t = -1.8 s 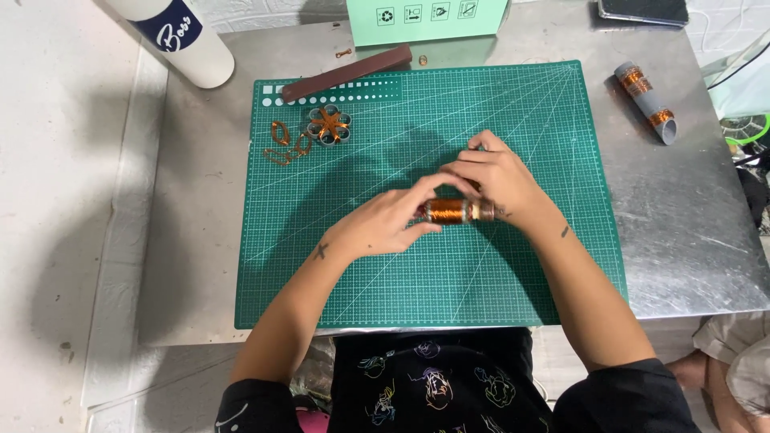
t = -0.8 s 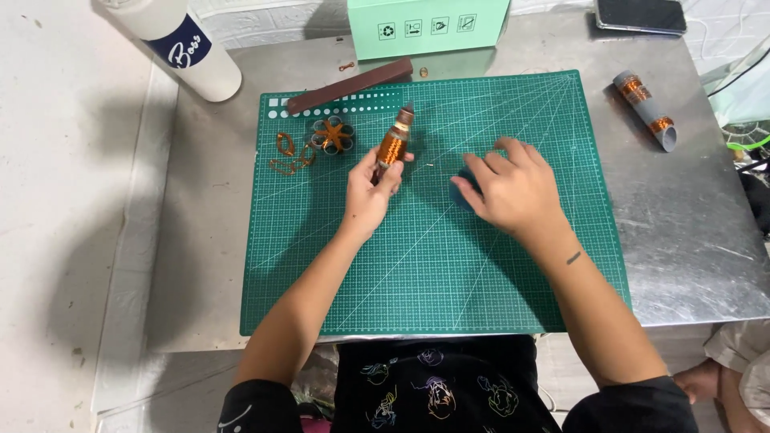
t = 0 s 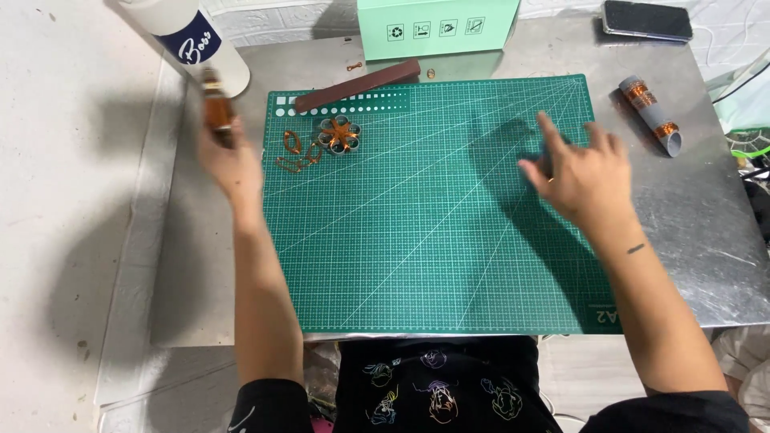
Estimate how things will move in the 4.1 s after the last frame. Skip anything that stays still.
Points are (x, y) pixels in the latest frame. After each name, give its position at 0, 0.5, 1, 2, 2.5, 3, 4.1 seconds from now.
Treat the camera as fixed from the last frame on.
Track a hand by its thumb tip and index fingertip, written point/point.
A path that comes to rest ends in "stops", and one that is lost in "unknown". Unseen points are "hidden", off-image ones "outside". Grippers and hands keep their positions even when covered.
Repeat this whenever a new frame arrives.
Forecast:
copper-wound cylindrical armature: (218, 113) (286, 108) (420, 157) (465, 217) (424, 167) (459, 213) (441, 200)
left hand: (238, 118)/(221, 113) (301, 121)/(296, 103) (419, 179)/(421, 151) (443, 220)/(448, 208) (417, 187)/(409, 174) (440, 211)/(442, 209) (430, 200)/(431, 196)
right hand: (525, 162)/(543, 115) (507, 142)/(525, 99) (429, 194)/(428, 172) (466, 179)/(455, 187) (440, 202)/(427, 209) (464, 184)/(456, 194) (454, 199)/(444, 202)

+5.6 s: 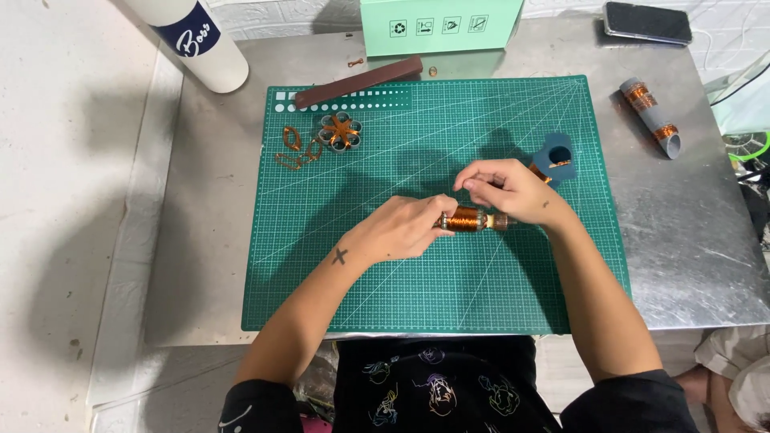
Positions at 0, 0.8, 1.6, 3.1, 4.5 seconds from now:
copper-wound cylindrical armature: (466, 219) (428, 179) (441, 177) (415, 155) (406, 151)
left hand: (444, 226)/(451, 213) (408, 192)/(423, 166) (438, 194)/(444, 155) (425, 172)/(423, 145) (416, 168)/(413, 143)
right hand: (469, 183)/(455, 192) (444, 194)/(439, 195) (454, 188)/(478, 208) (455, 182)/(447, 181) (464, 180)/(458, 167)

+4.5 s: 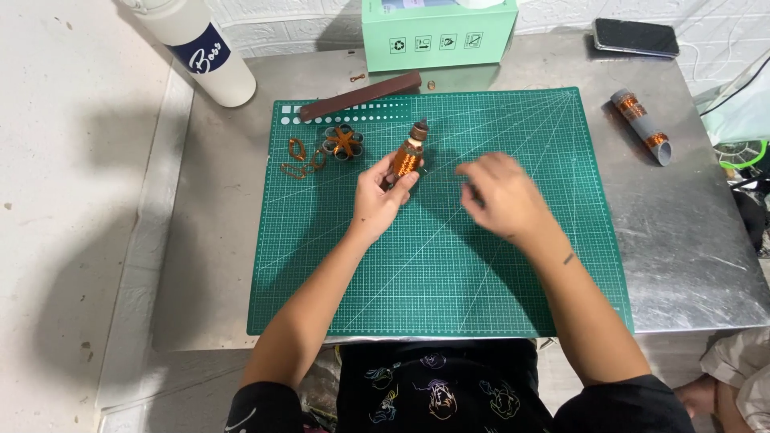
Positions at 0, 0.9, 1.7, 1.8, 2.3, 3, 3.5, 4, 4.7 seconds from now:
copper-wound cylindrical armature: (407, 159) (168, 122) (370, 147) (394, 161) (415, 168) (437, 191) (453, 215) (412, 177) (404, 177)
blue spool of copper wire: hidden (552, 175) (545, 147) stops
left hand: (416, 176)/(413, 151) (195, 123)/(191, 120) (382, 160)/(376, 129) (402, 175)/(399, 142) (410, 183)/(411, 157) (424, 202)/(424, 190) (437, 213)/(440, 210) (404, 192)/(410, 174) (399, 196)/(398, 172)
right hand: (463, 186)/(456, 174) (514, 171)/(539, 123) (419, 195)/(422, 138) (415, 197)/(416, 147) (438, 211)/(432, 210) (446, 199)/(434, 200) (466, 175)/(455, 185) (436, 210)/(428, 218) (428, 214)/(424, 219)

